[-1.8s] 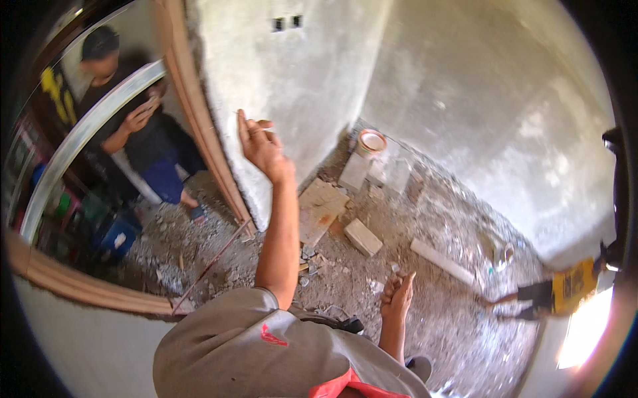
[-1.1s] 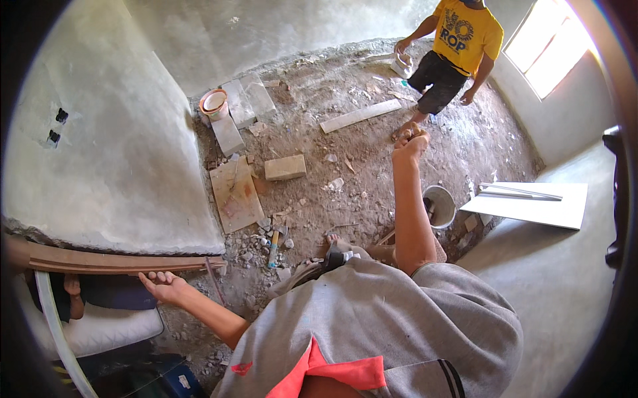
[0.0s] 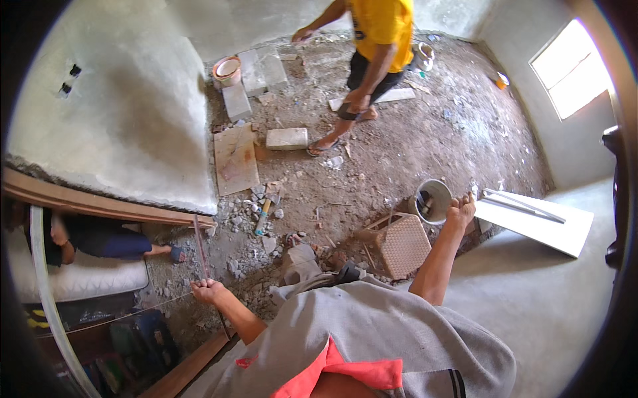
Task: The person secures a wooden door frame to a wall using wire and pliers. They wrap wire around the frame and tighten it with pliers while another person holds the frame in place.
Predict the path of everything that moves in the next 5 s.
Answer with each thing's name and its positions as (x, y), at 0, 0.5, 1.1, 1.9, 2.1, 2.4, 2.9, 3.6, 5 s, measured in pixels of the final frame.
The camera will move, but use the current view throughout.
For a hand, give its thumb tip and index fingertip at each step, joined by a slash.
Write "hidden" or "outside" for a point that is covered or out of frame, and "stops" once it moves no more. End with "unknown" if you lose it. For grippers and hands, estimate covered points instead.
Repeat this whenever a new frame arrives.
thin metal tie wire: hidden hidden hidden (306, 169) (304, 169) (288, 172) (169, 196) (161, 193) (177, 186)
left hand: (187, 280)/(191, 281) (202, 244)/(203, 253) (224, 192)/(225, 189) (295, 171)/(302, 163) (293, 174)/(301, 165) (250, 172)/(259, 165) (138, 194)/(139, 197) (129, 193)/(129, 195) (140, 177)/(141, 176)
right hand: (474, 193)/(471, 193) (508, 205)/(505, 205) (453, 146)/(448, 143) (315, 177)/(315, 169) (311, 181)/(312, 171) (313, 195)/(314, 184) (342, 240)/(342, 234) (341, 255)/(337, 252) (343, 262)/(334, 261)

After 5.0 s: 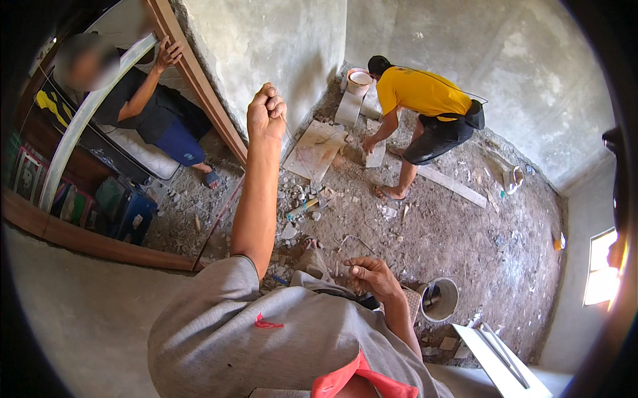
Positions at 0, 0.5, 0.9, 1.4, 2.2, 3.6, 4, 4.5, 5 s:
thin metal tie wire: (282, 115) (289, 111) (300, 106) (305, 97) hidden (370, 220) (373, 209) (376, 166) (360, 138)
left hand: (263, 86)/(265, 86) (272, 84)/(273, 84) (288, 77)/(289, 77) (293, 66)/(295, 67) (291, 74)/(297, 74) (376, 205)/(377, 205) (381, 193)/(381, 197) (372, 148)/(379, 152) (353, 123)/(361, 125)
right hand: (353, 267)/(345, 264) (352, 263)/(349, 265) (355, 256)/(352, 262) (353, 264)/(349, 264) (350, 262)/(349, 264) (368, 236)/(366, 240) (378, 223)/(384, 218) (395, 234)/(392, 232) (399, 267)/(395, 272)

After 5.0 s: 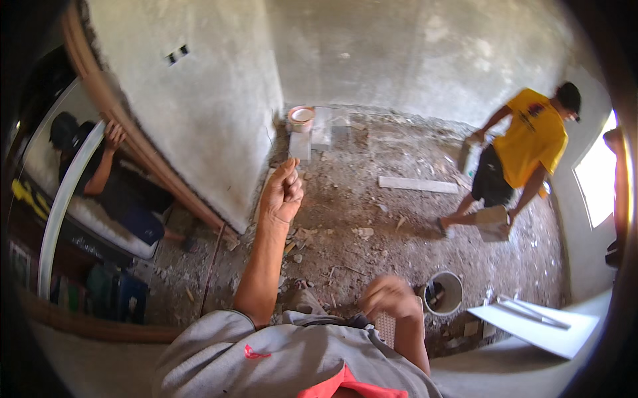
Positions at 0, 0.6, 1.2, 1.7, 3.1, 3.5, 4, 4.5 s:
thin metal tie wire: (297, 174) (251, 168) (206, 178) (157, 196) (156, 96) (141, 107) (138, 105) (127, 97)
left hand: (287, 162)/(295, 162) (238, 162)/(243, 159) (174, 174)/(177, 173) (135, 200)/(143, 199) (112, 175)/(118, 172) (106, 176)/(107, 176) (97, 144)/(94, 140) (109, 110)/(104, 100)
right hand: (373, 278)/(371, 284) (363, 302)/(365, 302) (330, 196)/(331, 202) (293, 184)/(295, 186) (185, 106)/(182, 100) (158, 116)/(154, 107) (142, 108)/(138, 103) (134, 101)/(129, 96)

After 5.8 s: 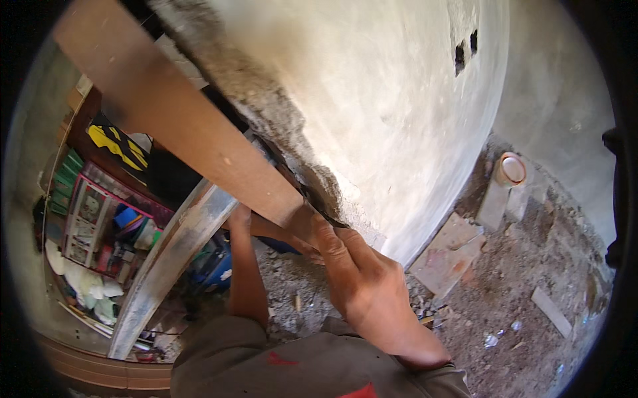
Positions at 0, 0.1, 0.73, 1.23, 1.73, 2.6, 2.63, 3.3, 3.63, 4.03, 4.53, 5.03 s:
thin metal tie wire: (311, 205) (311, 206) (304, 197) (285, 210) (268, 221) (267, 207) (267, 207) (288, 200) (296, 203) (303, 202) (295, 199) (303, 199)
left hand: (238, 184)/(234, 180) (233, 192)/(232, 188) (225, 229)/(229, 210) (247, 224)/(242, 207) (271, 232)/(275, 206) (277, 235)/(279, 203) (276, 234)/(278, 202) (290, 202)/(278, 200) (301, 206)/(286, 204) (300, 211)/(290, 205) (325, 211)/(304, 202) (311, 213)/(293, 206)
right hand: (343, 260)/(324, 217) (339, 260)/(321, 214) (323, 232)/(319, 203) (316, 240)/(316, 226) (318, 204)/(322, 198) (325, 198)/(331, 192) (326, 197)/(331, 191) (321, 206)/(328, 199) (316, 222)/(321, 199) (320, 218)/(317, 203) (310, 222)/(321, 213) (312, 213)/(314, 213)

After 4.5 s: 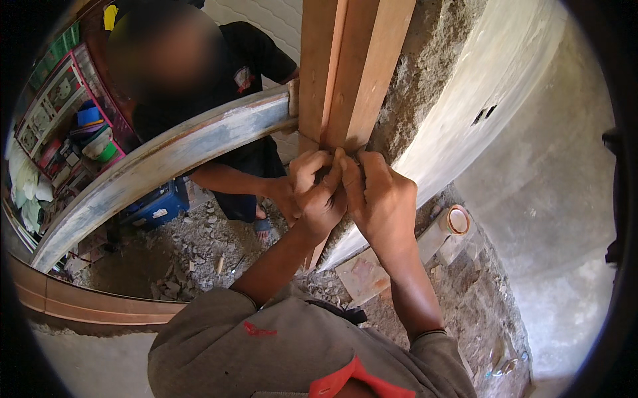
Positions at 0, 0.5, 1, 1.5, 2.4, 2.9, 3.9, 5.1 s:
thin metal tie wire: (337, 148) (349, 151) (352, 155) (323, 157) (307, 160) (313, 160) (336, 164) (339, 156)
left hand: (346, 170)/(344, 154) (339, 166)/(341, 151) (334, 162)/(342, 154) (325, 159)/(325, 153) (313, 169)/(311, 159) (322, 166)/(322, 162) (336, 165)/(334, 163) (328, 164)/(340, 157)
right hand: (350, 170)/(360, 167) (360, 162)/(350, 165) (351, 166)/(354, 167) (337, 171)/(350, 155) (333, 173)/(342, 159) (336, 177)/(343, 159) (352, 172)/(356, 160) (354, 173)/(360, 153)

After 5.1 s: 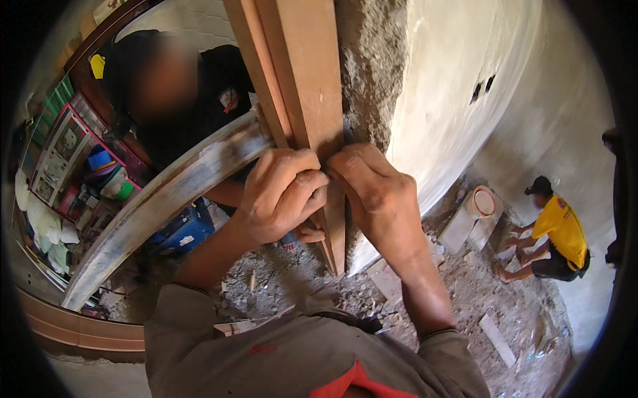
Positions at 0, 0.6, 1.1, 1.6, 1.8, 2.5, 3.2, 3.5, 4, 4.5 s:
thin metal tie wire: (325, 169) (291, 169) (285, 168) (290, 165) (292, 166) (306, 174) (288, 146) (284, 145) hidden hidden
left hand: (313, 181)/(319, 174) (287, 178)/(299, 177) (289, 181)/(294, 179) (297, 184)/(306, 175) (297, 183)/(304, 176) (307, 180)/(310, 172) (328, 182)/(331, 173) (290, 270)/(283, 252) (321, 370)/(315, 367) (279, 370)/(275, 367)
right hand: (339, 186)/(339, 166) (324, 200)/(327, 181) (326, 202)/(322, 181) (324, 202)/(326, 183) (328, 195)/(331, 188) (303, 191)/(319, 186) (226, 242)/(263, 184) (346, 306)/(345, 297) (433, 384)/(434, 378) outside

